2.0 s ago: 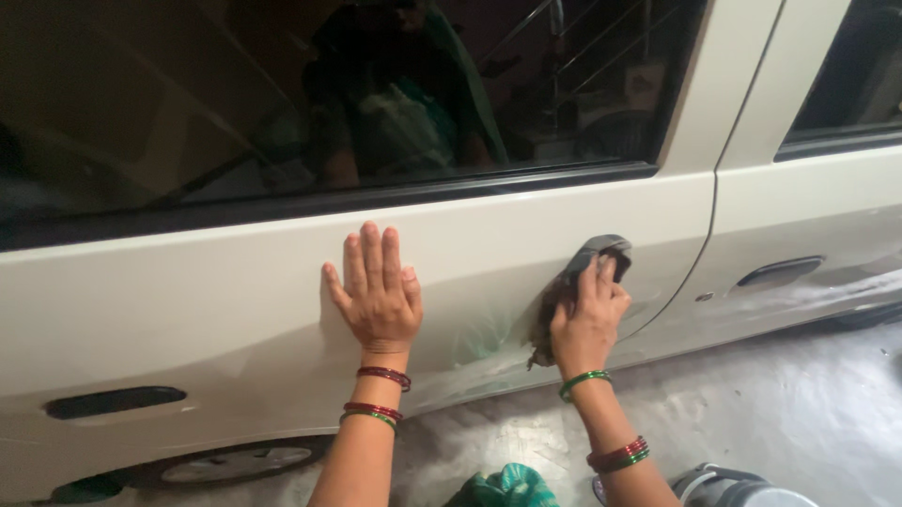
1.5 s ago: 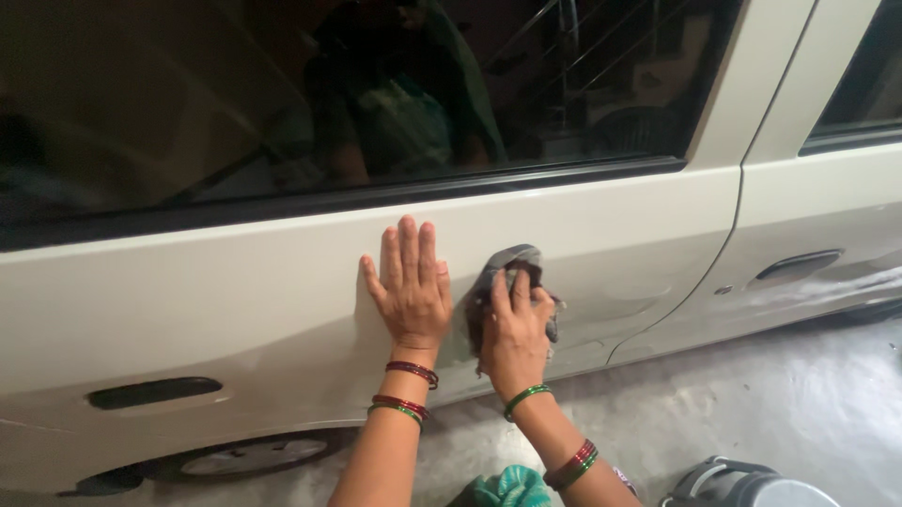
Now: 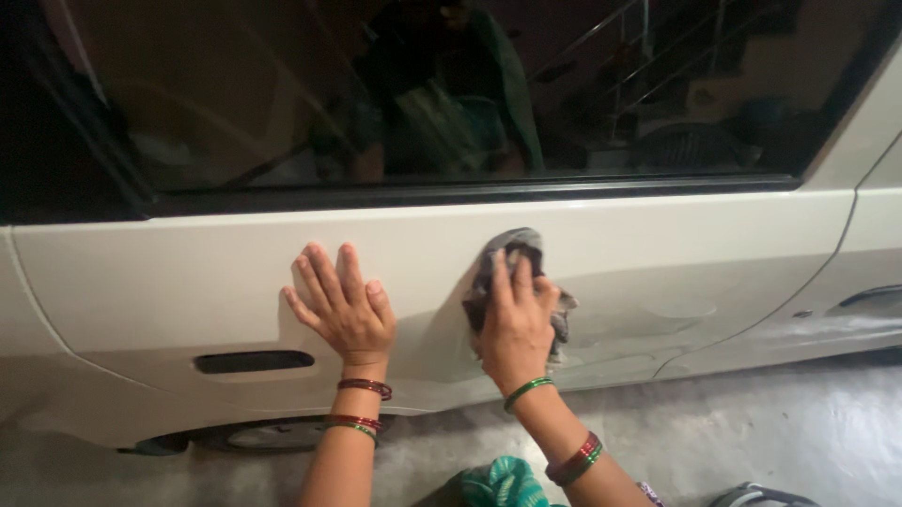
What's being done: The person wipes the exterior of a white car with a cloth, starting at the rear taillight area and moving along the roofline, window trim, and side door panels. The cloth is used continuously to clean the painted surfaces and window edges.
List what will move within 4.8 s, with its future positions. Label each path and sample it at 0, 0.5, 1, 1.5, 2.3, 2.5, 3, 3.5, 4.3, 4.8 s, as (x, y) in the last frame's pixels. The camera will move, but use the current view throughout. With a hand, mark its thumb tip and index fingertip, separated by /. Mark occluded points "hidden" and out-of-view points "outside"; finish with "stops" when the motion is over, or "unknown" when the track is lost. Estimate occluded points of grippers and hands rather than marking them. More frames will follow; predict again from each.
grey patterned cleaning cloth: (513, 289) (516, 294) (588, 276) (458, 290) (570, 273) (548, 273) (446, 283) (511, 288) (406, 283) (291, 287)
left hand: (370, 281)/(345, 242) (371, 283)/(347, 244) (372, 282)/(347, 244) (371, 282)/(349, 245) (371, 283)/(347, 245) (370, 283)/(348, 245) (369, 282)/(351, 245) (322, 291)/(290, 254) (208, 292)/(158, 259) (214, 292)/(169, 260)
right hand: (499, 301)/(499, 254) (532, 293)/(519, 250) (588, 276)/(604, 226) (439, 298)/(428, 249) (576, 272)/(584, 220) (546, 271)/(554, 220) (429, 279)/(415, 230) (526, 273)/(521, 224) (394, 276)/(389, 224) (260, 291)/(240, 234)

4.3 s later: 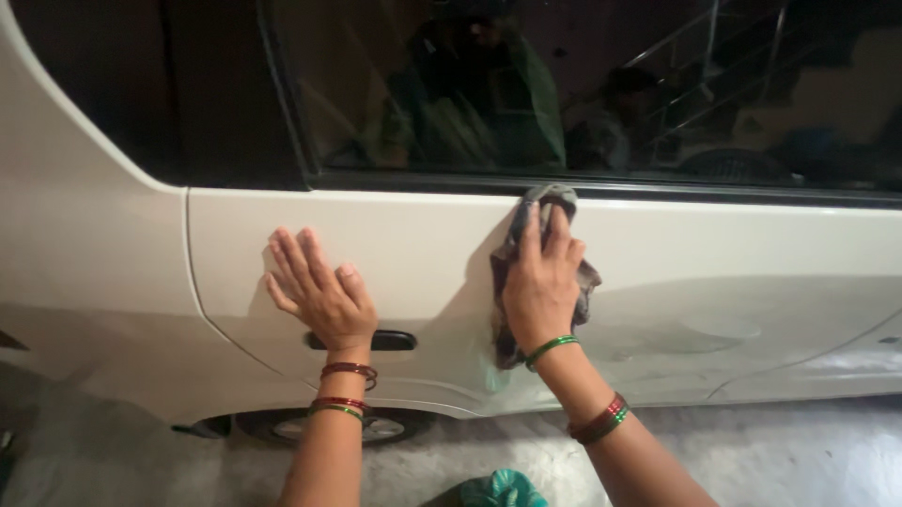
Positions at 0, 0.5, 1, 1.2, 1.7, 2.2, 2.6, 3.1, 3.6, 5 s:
grey patterned cleaning cloth: (540, 268) (432, 262) (477, 272) (467, 267) (384, 256) (420, 271) (445, 266) (367, 256) (422, 267) (331, 227)
left hand: (343, 264)/(303, 228) (342, 265)/(308, 231) (343, 266)/(307, 230) (342, 264)/(308, 229) (346, 261)/(309, 230) (344, 263)/(309, 230) (344, 264)/(311, 231) (345, 266)/(312, 233) (344, 264)/(309, 229) (376, 265)/(324, 238)
right hand: (525, 261)/(531, 209) (399, 265)/(394, 208) (475, 262)/(452, 211) (460, 253)/(437, 202) (355, 249)/(331, 194) (420, 244)/(389, 204) (438, 245)/(406, 206) (335, 235)/(304, 198) (431, 235)/(395, 208) (286, 244)/(226, 201)

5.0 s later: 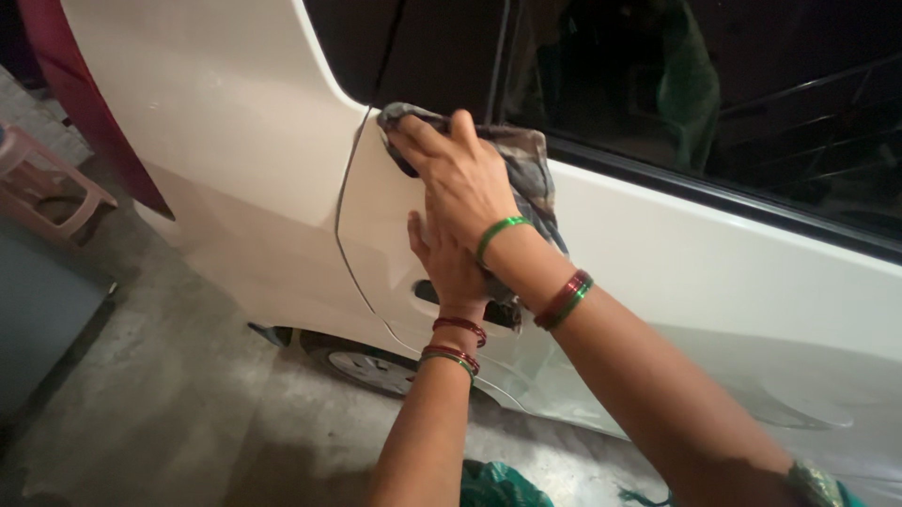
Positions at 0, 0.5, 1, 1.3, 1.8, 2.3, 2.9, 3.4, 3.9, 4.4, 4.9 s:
grey patterned cleaning cloth: (486, 183) (473, 180) (544, 231) (586, 246) (642, 264) (717, 298) (650, 296) (585, 296) (577, 315) (559, 316) (486, 309)
left hand: (506, 234)/(466, 192) (505, 239)/(466, 191) (486, 223)/(454, 182) (481, 222)/(453, 180) (479, 227)/(454, 181) (481, 227)/(455, 181) (481, 225)/(455, 181) (483, 229)/(455, 182) (475, 234)/(455, 184) (442, 245)/(441, 200) (389, 262)/(353, 208)
right hand: (437, 189)/(397, 130) (428, 183)/(385, 130) (526, 191)/(500, 159) (581, 205)/(553, 174) (660, 221)/(635, 196) (772, 270)/(750, 231) (650, 284)/(656, 233) (572, 293)/(570, 244) (566, 315)/(556, 280) (545, 317)/(536, 290) (468, 320)/(461, 295)

